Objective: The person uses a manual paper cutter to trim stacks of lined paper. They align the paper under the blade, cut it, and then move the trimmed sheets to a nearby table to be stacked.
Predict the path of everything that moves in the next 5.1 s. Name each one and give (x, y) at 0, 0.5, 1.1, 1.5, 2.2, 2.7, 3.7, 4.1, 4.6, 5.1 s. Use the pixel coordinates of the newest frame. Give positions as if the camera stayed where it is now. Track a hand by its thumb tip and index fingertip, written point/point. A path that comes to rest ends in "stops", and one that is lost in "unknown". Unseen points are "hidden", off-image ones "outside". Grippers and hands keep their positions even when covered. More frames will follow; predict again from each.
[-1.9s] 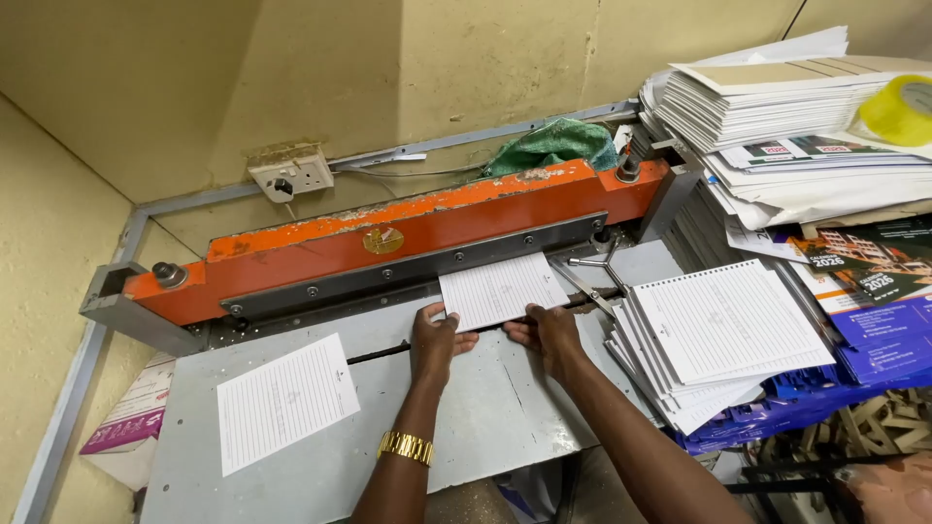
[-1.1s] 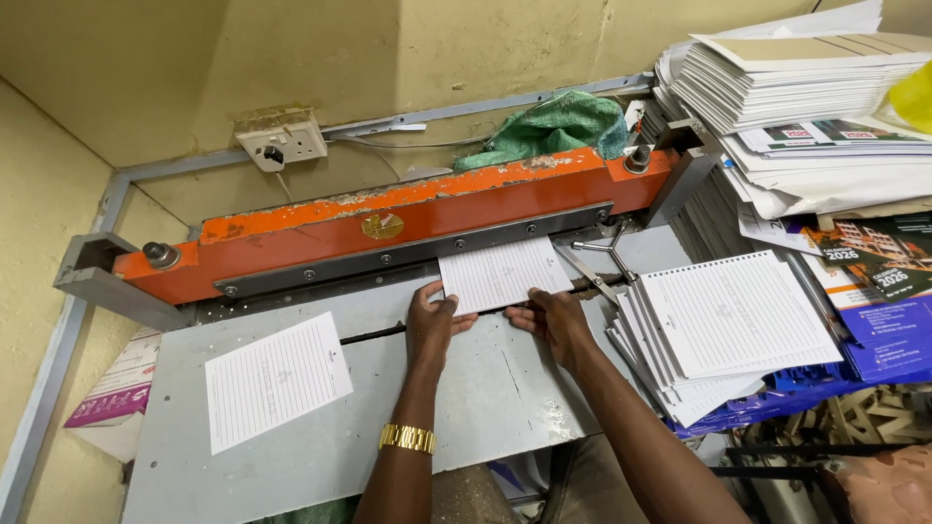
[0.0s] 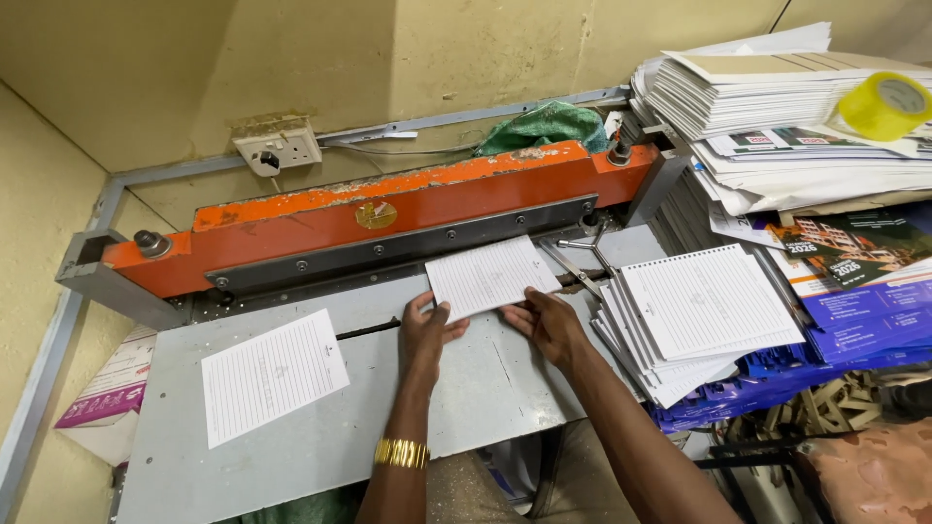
thin stack of lined paper: (492, 277) (746, 257) (712, 301) stops
stack of lined paper: (274, 376) (278, 370) (472, 451) (479, 441) (489, 388) (495, 308) (492, 272) stops
left hand: (441, 308)/(432, 298) (242, 395)/(202, 390) (394, 429)/(386, 409) (412, 444)/(427, 428) (441, 389)/(432, 381) (455, 308)/(443, 304) (443, 298)/(432, 287) stops
right hand: (528, 290)/(523, 298) (759, 351)/(749, 319) (511, 465)/(503, 446) (532, 425)/(560, 427) (529, 390)/(528, 389) (529, 332)/(522, 345) (522, 284)/(516, 293) stops

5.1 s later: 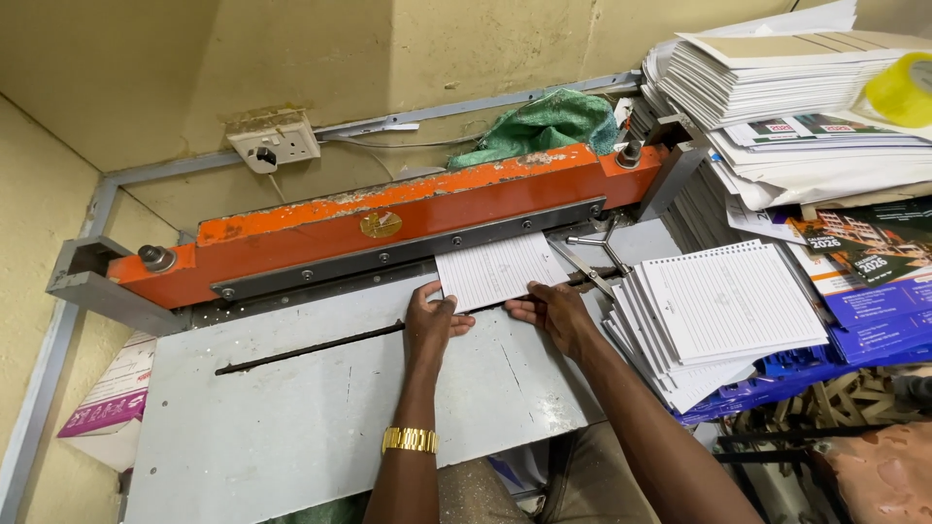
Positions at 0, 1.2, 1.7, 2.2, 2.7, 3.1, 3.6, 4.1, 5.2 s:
stack of lined paper: (501, 272) (732, 302) (735, 299) (726, 291) (632, 377) (514, 405) (537, 431) (528, 440) (505, 398)
left hand: (449, 299)/(438, 285) (471, 388)/(473, 370) (475, 388)/(476, 370) (660, 317)/(659, 320) (568, 363)/(565, 332) (480, 417)/(445, 350) (483, 421)/(479, 395) (466, 436)/(471, 401) (467, 407)/(449, 388)
right hand: (528, 285)/(523, 291) (696, 373)/(709, 326) (692, 362)/(696, 324) (734, 335)/(736, 314) (712, 364)/(729, 312) (553, 409)/(557, 338) (563, 408)/(562, 375) (560, 445)/(557, 402) (544, 404)/(562, 427)

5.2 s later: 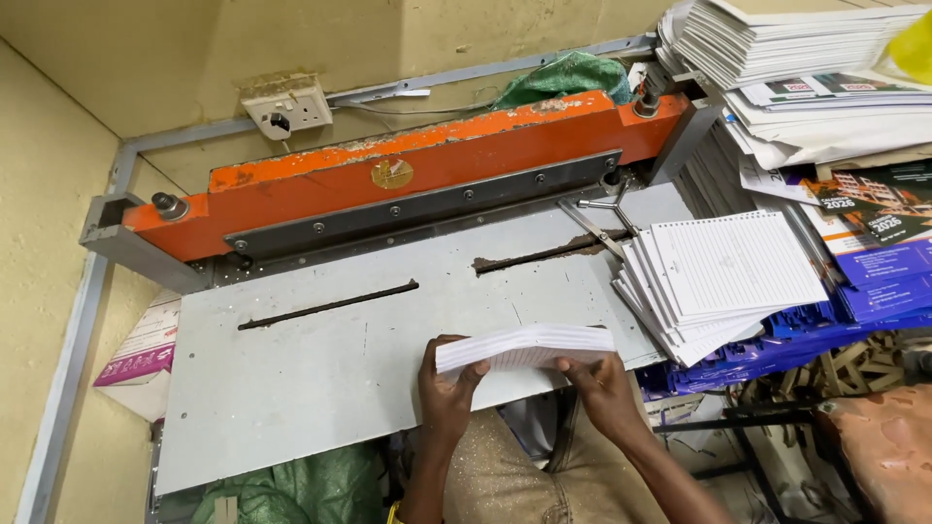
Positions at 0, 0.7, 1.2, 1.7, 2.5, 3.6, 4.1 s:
stack of lined paper: (524, 351) (391, 374) (371, 368) stops
stack of punched lined paper: (735, 263) (735, 263) (735, 263) (721, 280) (538, 323) (555, 341) (580, 367)
left hand: (487, 361)/(470, 344) (360, 386)/(352, 364) (479, 338)/(483, 321) (698, 280)/(653, 262) (512, 324)/(481, 291) (518, 346)/(482, 317) (529, 374)/(525, 337)
right hand: (561, 361)/(578, 384) (619, 353)/(641, 316) (692, 313)/(701, 282) (724, 316)/(753, 280) (565, 331)/(590, 276) (600, 334)/(620, 287) (600, 350)/(601, 330)

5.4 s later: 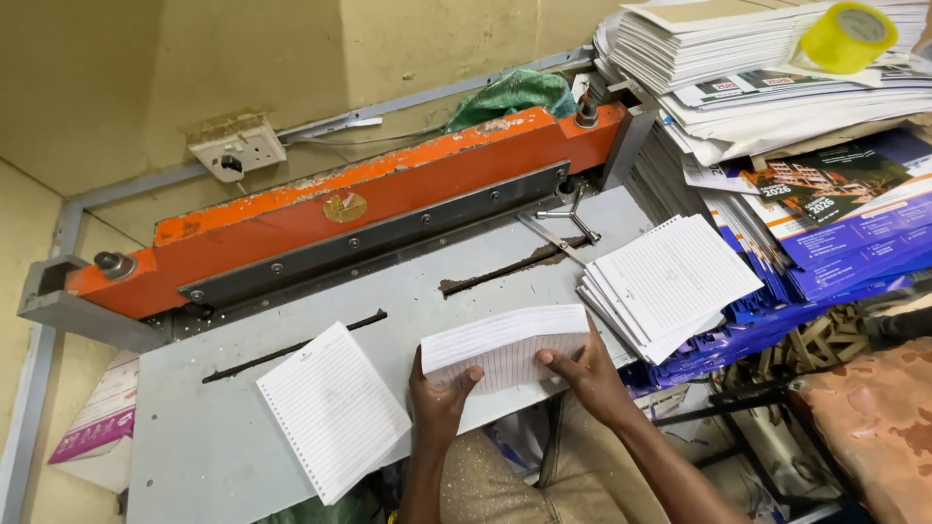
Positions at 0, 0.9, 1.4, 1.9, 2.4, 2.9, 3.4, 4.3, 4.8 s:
stack of punched lined paper: (505, 346) (504, 426) (313, 413) (319, 400) (322, 409) stops
stack of punched lined paper: (676, 279) (676, 279) (676, 279) (664, 279) (652, 296) (630, 355) (524, 352) (524, 349) (497, 376)
left hand: (481, 368)/(452, 340) (481, 447)/(483, 418) (295, 450)/(305, 445) (315, 461)/(309, 431) (520, 400)/(523, 381) (564, 349)/(548, 320) (494, 381)/(465, 326) (505, 382)/(473, 362) (453, 357)/(444, 335)
right hand: (540, 355)/(551, 313) (542, 434)/(535, 419) (356, 410)/(361, 385) (714, 232)/(741, 230) (716, 273)/(718, 293) (687, 366)/(684, 362) (562, 373)/(561, 296) (523, 348)/(580, 306) (562, 414)/(537, 358)

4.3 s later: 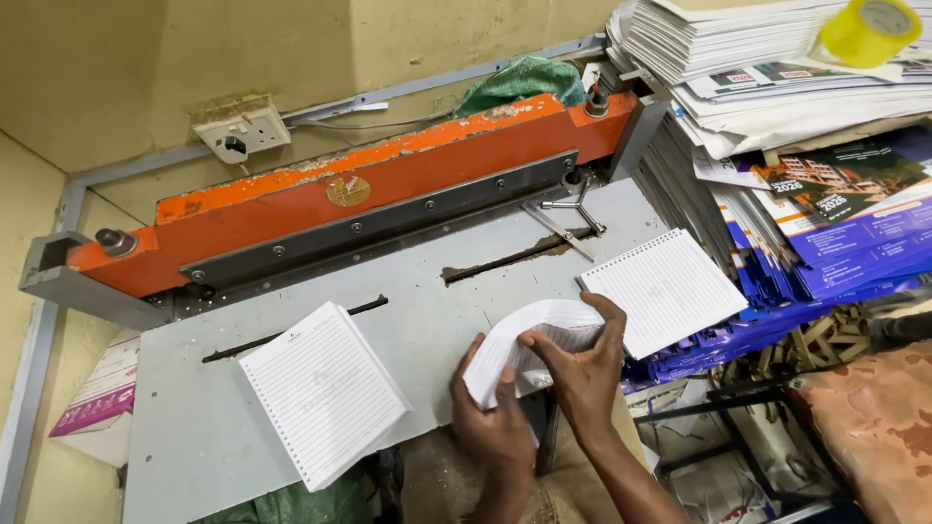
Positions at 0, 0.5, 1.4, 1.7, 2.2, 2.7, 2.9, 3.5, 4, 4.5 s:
stack of punched lined paper: (527, 338) (500, 363) (520, 342) (523, 339) (520, 351) (526, 386) (514, 393) (316, 386) (314, 367) (314, 367)
stack of punched lined paper: (663, 293) (663, 293) (663, 293) (663, 293) (663, 293) (663, 293) (663, 293) (663, 293) (654, 309) (640, 325)
left hand: (507, 369)/(476, 349) (456, 343)/(448, 321) (426, 382)/(440, 346) (494, 359)/(465, 318) (492, 357)/(453, 326) (499, 414)/(488, 388) (482, 422)/(468, 385) (263, 430)/(240, 414) (409, 428)/(416, 399) (549, 388)/(558, 378)
right hand: (527, 336)/(586, 297) (563, 404)/(541, 347) (574, 356)/(582, 294) (557, 357)/(559, 314) (554, 365)/(573, 335) (619, 422)/(624, 395) (568, 407)/(554, 405) (474, 346)/(469, 340) (713, 298)/(735, 296) (699, 322)/(726, 337)

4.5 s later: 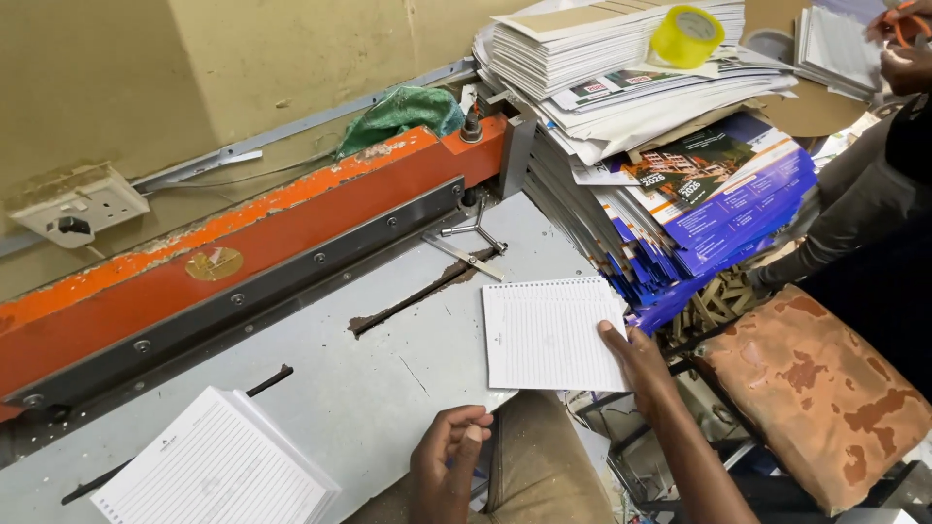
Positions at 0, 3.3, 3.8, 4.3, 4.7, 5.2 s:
stack of punched lined paper: (556, 335) hidden (516, 347) (444, 384) (460, 409) (479, 450)

